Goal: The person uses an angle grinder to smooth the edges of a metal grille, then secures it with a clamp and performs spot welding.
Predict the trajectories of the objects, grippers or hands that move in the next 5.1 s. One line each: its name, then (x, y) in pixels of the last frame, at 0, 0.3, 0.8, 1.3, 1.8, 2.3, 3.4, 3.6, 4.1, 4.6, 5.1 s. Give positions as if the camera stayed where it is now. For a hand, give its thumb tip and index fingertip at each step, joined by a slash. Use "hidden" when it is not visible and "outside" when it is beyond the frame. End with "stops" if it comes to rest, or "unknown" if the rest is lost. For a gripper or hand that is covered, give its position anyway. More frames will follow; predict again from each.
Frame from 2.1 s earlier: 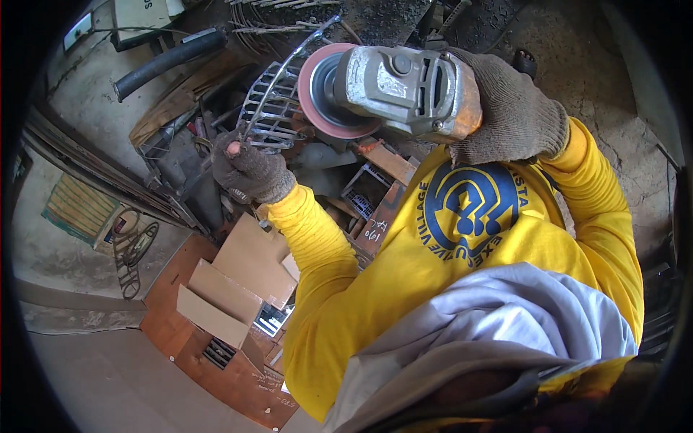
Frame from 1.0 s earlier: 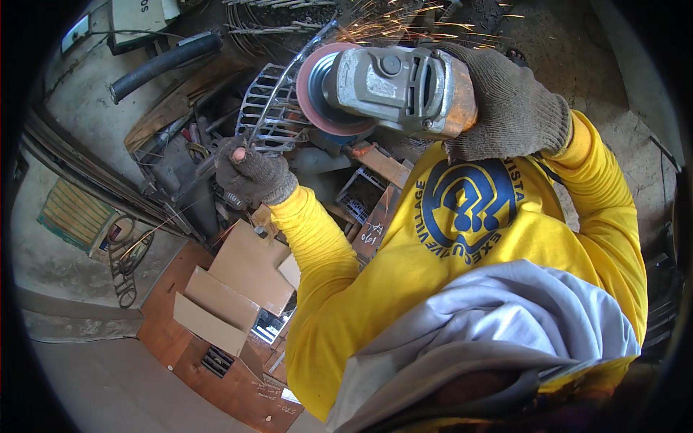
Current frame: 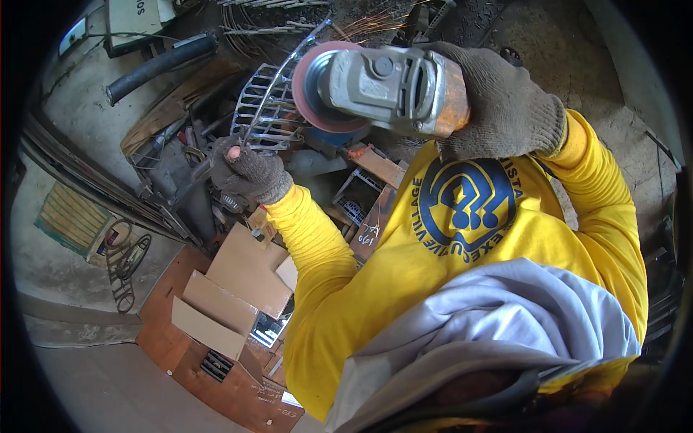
curved metal wire grille: (270, 100) (270, 101) (270, 96) (272, 108) (276, 113) (284, 102) (291, 92) (295, 92) (294, 88) (294, 90) (279, 110)
orange and grey angle grinder: (388, 89) (385, 87) (389, 85) (382, 87) (388, 91) (394, 96) (425, 74) (436, 66) (434, 56) (433, 67) (409, 71)
left hand: (230, 143)/(240, 140) (231, 142)/(242, 140) (231, 143)/(239, 136) (262, 146)/(238, 157) (272, 163)/(272, 157) (268, 164)/(283, 145) (248, 140)/(260, 142) (248, 119)/(253, 134) (260, 95)/(253, 118) (254, 108)/(250, 123) (243, 143)/(251, 140)
right hand: (449, 149)/(415, 48) (450, 148)/(415, 48) (451, 150)/(413, 48) (454, 149)/(406, 60) unknown

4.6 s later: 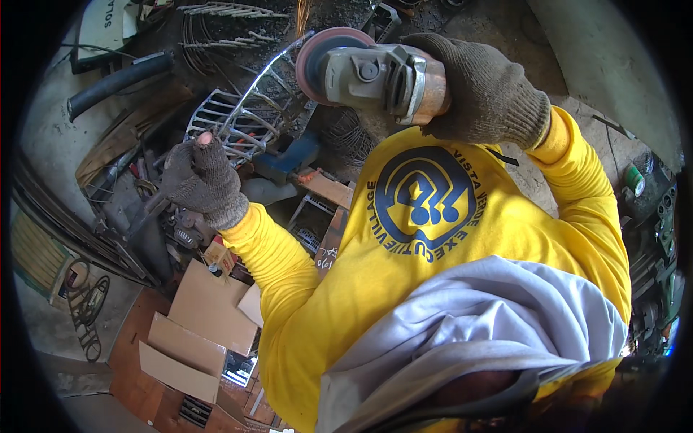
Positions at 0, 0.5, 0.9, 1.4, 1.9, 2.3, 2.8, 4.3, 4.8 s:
curved metal wire grille: (245, 110) (229, 132) (231, 132) (232, 133) (237, 137) (232, 138) (231, 131) (231, 125) (232, 124)
orange and grey angle grinder: (379, 78) (357, 83) (357, 70) (359, 61) (366, 67) (354, 76) (356, 54) (335, 85) (335, 87)
left hand: (206, 128)/(201, 147) (196, 165)/(203, 165) (214, 171)/(215, 161) (227, 183)/(223, 168) (244, 191)/(232, 175) (222, 184)/(222, 169) (204, 174)/(211, 163) (207, 158)/(181, 174) (200, 166)/(190, 168)
right hand: (432, 122)/(404, 43) (422, 142)/(386, 45) (434, 121)/(385, 44) (424, 123)/(387, 51) (432, 127)/(391, 59) (414, 127)/(383, 46) (406, 119)/(380, 36) (398, 142)/(365, 54) (397, 144)/(360, 58)

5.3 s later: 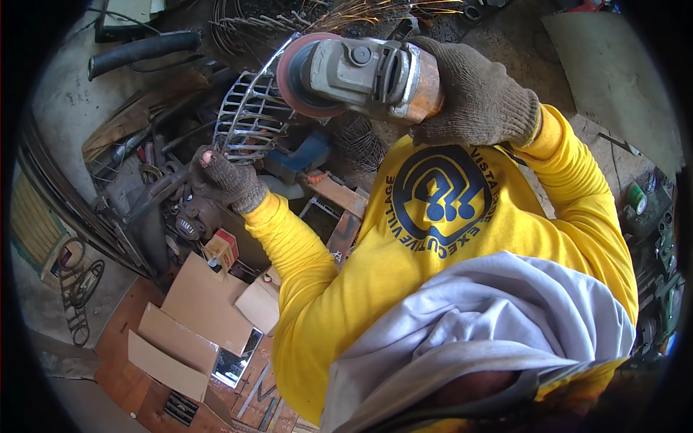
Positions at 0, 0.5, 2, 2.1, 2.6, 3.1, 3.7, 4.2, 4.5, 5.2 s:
curved metal wire grille: (254, 110) (258, 109) (256, 113) (257, 111) (259, 118) (258, 114) (257, 112) (254, 110) (264, 110) (264, 99)
orange and grey angle grinder: (368, 76) (377, 70) (409, 64) (415, 72) (417, 62) (407, 53) (421, 54) (395, 53) (417, 48) (424, 54)
left hand: (210, 151)/(211, 153) (224, 145)/(210, 149) (213, 159)/(226, 148) (217, 162)/(228, 150) (227, 167)/(237, 154) (228, 167)/(236, 151) (225, 158)/(233, 143) (206, 149)/(219, 141) (197, 151)/(208, 145) (180, 137)/(186, 131)
right hand: (421, 135)/(393, 50) (424, 129)/(404, 47) (454, 129)/(437, 51) (461, 140)/(439, 57) (461, 125)/(442, 55) (457, 110)/(433, 51) (470, 110)/(442, 53) (439, 105)/(419, 48) (457, 105)/(439, 46) (454, 111)/(445, 51)

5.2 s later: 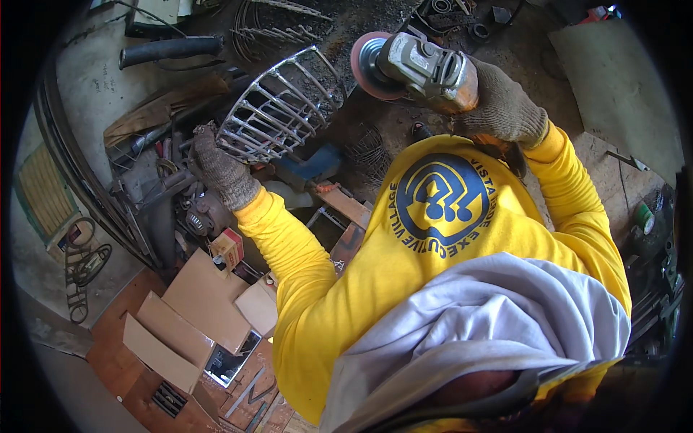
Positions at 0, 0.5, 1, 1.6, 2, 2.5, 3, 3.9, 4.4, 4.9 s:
curved metal wire grille: (279, 108) (274, 126) (269, 152) (272, 147) (274, 139) (289, 106) (288, 101) (289, 83) (289, 74) (274, 86)
orange and grey angle grinder: (422, 70) (372, 68) (353, 93) (357, 107) (363, 112) (405, 91) (409, 95) (449, 81) (484, 71) (419, 5)
left hand: (201, 136)/(206, 131) (200, 156)/(202, 148) (212, 174)/(227, 167) (210, 181)/(221, 161) (214, 172)/(226, 158) (216, 135)/(219, 130) (208, 124)/(217, 118) (236, 56)/(233, 58) (233, 42)/(220, 50) (461, 97)/(458, 78)
right hand: (449, 123)/(443, 67) (422, 125)/(397, 61) (424, 139)/(383, 74) (428, 142)/(379, 97) (433, 148)/(392, 80) (467, 147)/(444, 71) (463, 151)/(444, 79) (474, 142)/(465, 81) (491, 131)/(487, 79) (407, 4)/outside

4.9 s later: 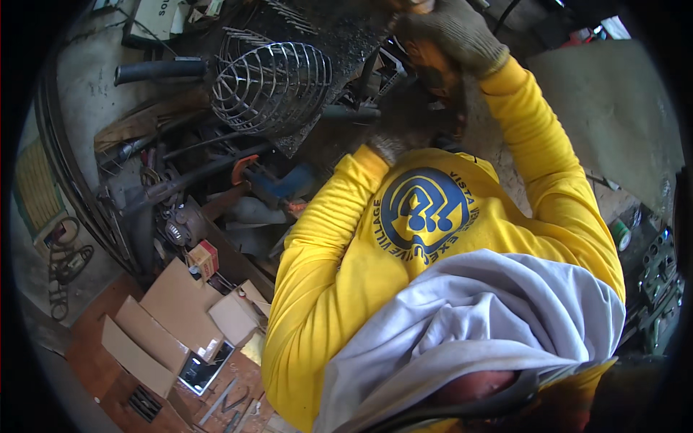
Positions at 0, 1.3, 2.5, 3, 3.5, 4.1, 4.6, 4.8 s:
curved metal wire grille: (271, 87) (271, 87) (342, 97) (332, 118) (321, 121) (330, 132) (329, 139) (327, 141)
orange and grey angle grinder: (418, 22) (341, 13) (432, 47) stops
left hand: (447, 116)/(446, 97) (404, 67)/(385, 73) (285, 68)/(290, 73) (256, 110)/(267, 113) (215, 159)/(227, 141) (225, 153)/(253, 159) (224, 160)/(254, 158) (225, 161)/(255, 155)
right hand: (404, 23)/outside (325, 28)/(350, 6) (446, 31)/(478, 2) (429, 106)/(445, 69) (437, 146)/(411, 81) (453, 200)/(419, 100) (447, 206)/(411, 104) (445, 211)/(406, 100)

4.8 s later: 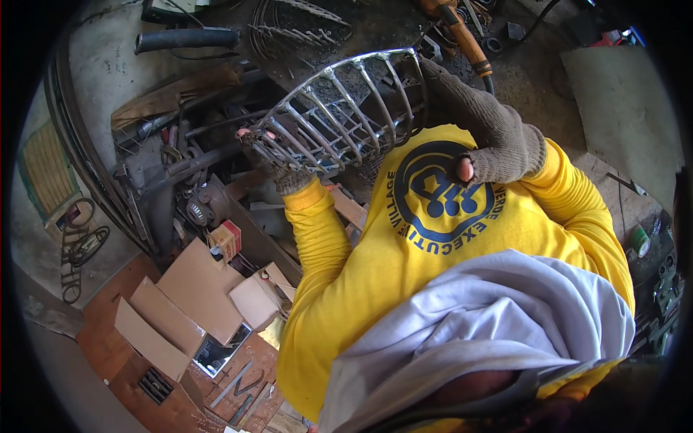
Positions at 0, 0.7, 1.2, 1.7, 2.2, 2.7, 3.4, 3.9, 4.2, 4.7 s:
curved metal wire grille: (340, 113) (344, 109) (350, 111) (373, 131) (380, 132) (391, 111) (412, 109) (428, 113) stops
metal chipping hammer: (471, 13) (471, 13) (471, 13) (471, 13) (471, 13) outside (382, 79) (368, 82) (367, 81) (369, 70)
left hand: (235, 135)/(265, 128) (233, 147)/(259, 121) (274, 166)/(273, 144) (304, 189)/(316, 179) (311, 175)/(331, 171) (330, 141)/(342, 143) (365, 130)/(356, 125) (366, 127)/(368, 126) (356, 130)/(370, 128) (363, 133)/(369, 132)
right hand: (468, 183)/(422, 65) (447, 160)/(421, 57) (426, 122)/(416, 51) outside (478, 5)/outside outside/(518, 2) (446, 105)/(444, 86) (438, 108)/(434, 86) (440, 107)/(436, 84) (434, 102)/(429, 78)

